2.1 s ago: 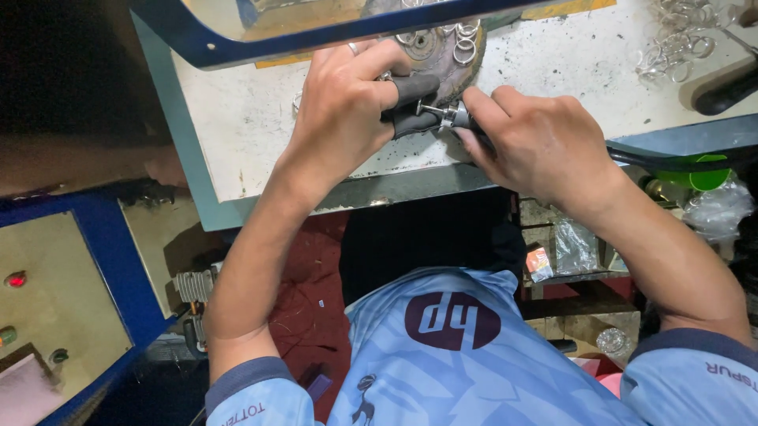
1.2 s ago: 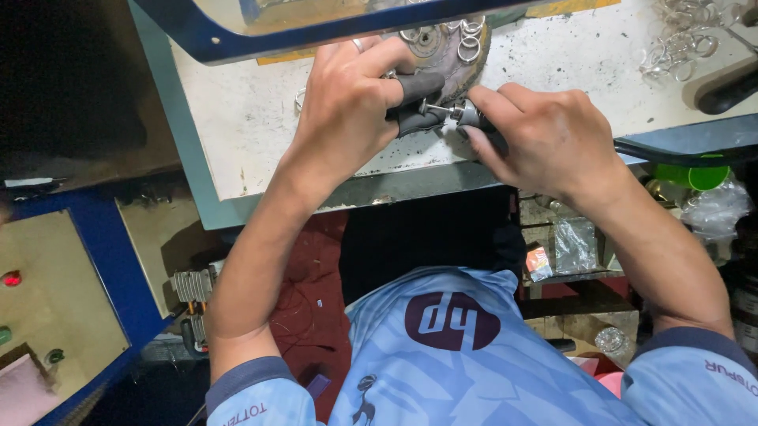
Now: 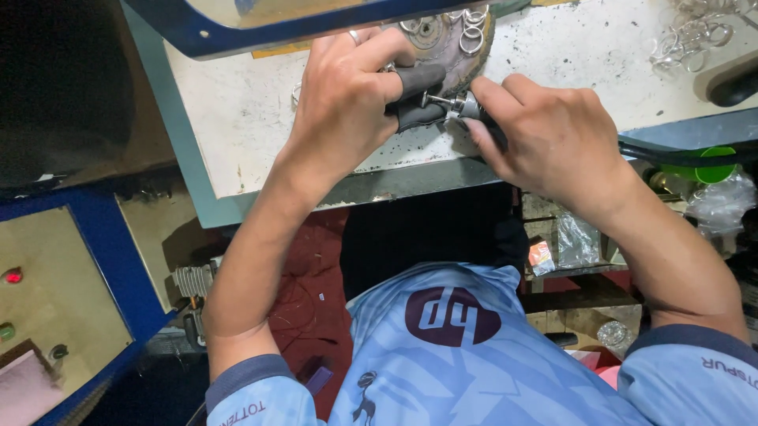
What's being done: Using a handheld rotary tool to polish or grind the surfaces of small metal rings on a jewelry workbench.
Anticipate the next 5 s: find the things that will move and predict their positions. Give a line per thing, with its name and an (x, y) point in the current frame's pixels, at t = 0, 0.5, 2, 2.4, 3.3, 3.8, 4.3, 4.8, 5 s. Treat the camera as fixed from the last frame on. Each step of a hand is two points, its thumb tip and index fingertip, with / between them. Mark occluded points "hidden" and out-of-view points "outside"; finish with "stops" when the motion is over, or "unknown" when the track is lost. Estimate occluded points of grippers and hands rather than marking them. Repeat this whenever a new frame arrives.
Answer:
handheld rotary tool: (471, 106) (503, 107) (470, 111) (471, 110) (472, 108) (470, 108) (471, 109) (515, 98) (514, 97)
left hand: (435, 110)/(405, 93) (398, 104)/(404, 88) (432, 107)/(417, 88) (435, 104)/(414, 89) (432, 109)/(408, 91) (436, 111)/(406, 92) (434, 108)/(410, 88) (428, 99)/(401, 85) (427, 101)/(393, 90)
right hand: (472, 123)/(489, 91) (496, 124)/(507, 91) (475, 128)/(484, 91) (475, 127)/(483, 88) (474, 124)/(484, 91) (472, 124)/(485, 92) (473, 126)/(485, 91) (514, 112)/(521, 82) (514, 112)/(519, 85)

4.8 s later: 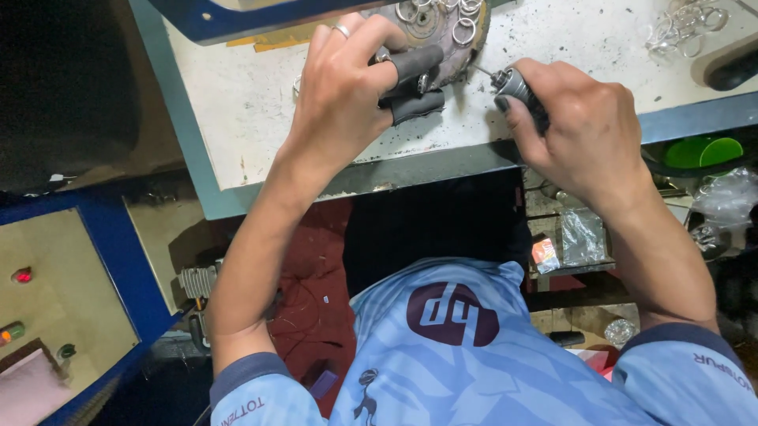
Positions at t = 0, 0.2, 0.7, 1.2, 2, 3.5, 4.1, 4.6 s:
handheld rotary tool: (512, 85) (511, 85) (507, 90) (468, 92) (470, 92) (470, 92) (471, 94) (480, 97)
left hand: (425, 87)/(399, 74) (425, 89)/(392, 79) (412, 90)/(382, 88) (433, 92)/(390, 89) (431, 93)/(401, 85) (418, 93)/(403, 82) (417, 91)/(407, 76) (416, 89)/(408, 70)
right hand: (511, 99)/(517, 69) (511, 100)/(516, 72) (506, 105)/(514, 76) (471, 107)/(485, 75) (472, 106)/(480, 73) (473, 106)/(485, 74) (473, 110)/(478, 72) (480, 113)/(489, 80)

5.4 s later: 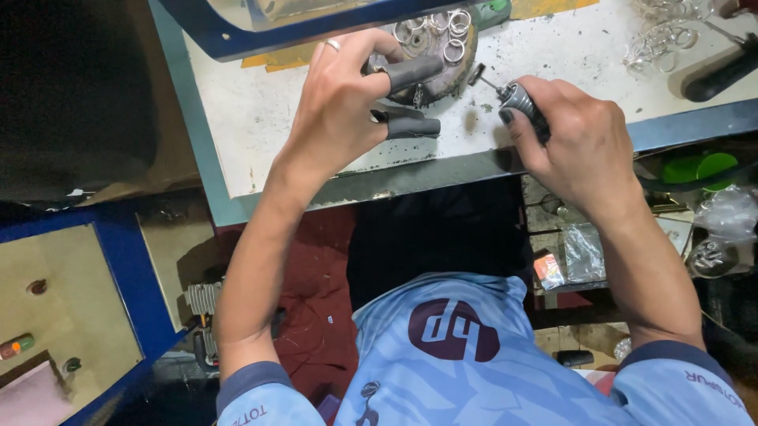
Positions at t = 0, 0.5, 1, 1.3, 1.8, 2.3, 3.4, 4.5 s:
handheld rotary tool: (518, 101) (529, 81) (536, 35) (537, 33) (531, 61) (463, 109) (478, 98) (461, 108)
left hand: (378, 101)/(387, 100) (438, 114)/(412, 87) (402, 104)/(396, 93) (421, 100)/(409, 83) (417, 102)/(408, 83) (417, 91)/(405, 84) (398, 89)/(396, 95) (408, 85)/(398, 88)
right hand: (513, 112)/(519, 83) (526, 92)/(530, 67) (530, 44)/(553, 56) (531, 44)/(557, 58) (524, 74)/(532, 53) (455, 124)/(474, 96) (471, 110)/(477, 80) (458, 120)/(470, 91)

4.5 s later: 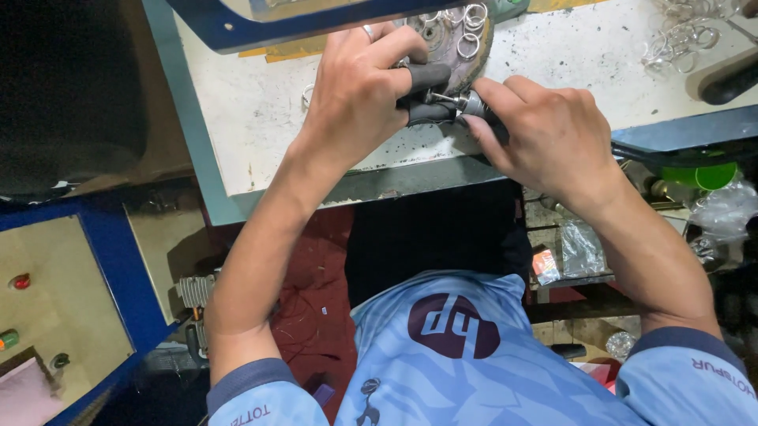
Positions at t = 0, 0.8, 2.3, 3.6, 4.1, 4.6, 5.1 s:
handheld rotary tool: (474, 105) (474, 107) (474, 106) (476, 102) (474, 105) (475, 105) (546, 97)
left hand: (419, 80)/(410, 83) (414, 84)/(407, 87) (419, 86)/(416, 81) (434, 87)/(418, 78) (419, 83)/(409, 86) (432, 86)/(415, 80) (398, 83)/(400, 93)
right hand: (470, 118)/(483, 87) (469, 122)/(487, 91) (471, 122)/(482, 86) (472, 117)/(483, 86) (470, 120)/(488, 90) (470, 120)/(488, 89) (535, 107)/(546, 77)

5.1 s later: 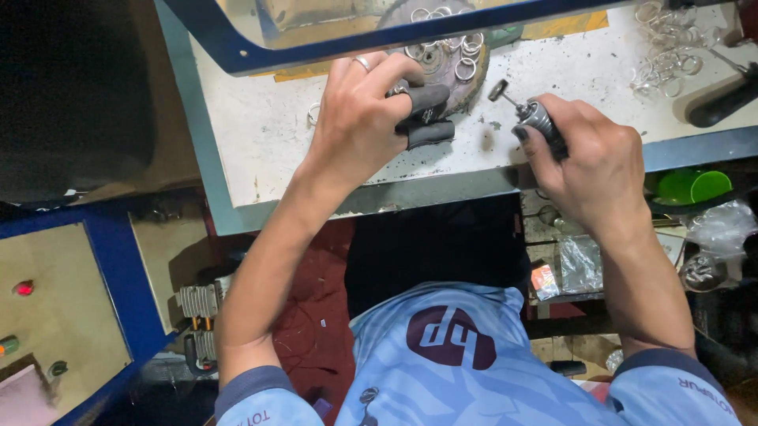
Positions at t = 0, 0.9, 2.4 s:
small silver ring: (428, 116) (368, 150) (366, 167)
left hand: (399, 105)/(400, 114) (354, 159)/(335, 163) (419, 233)/(376, 197)

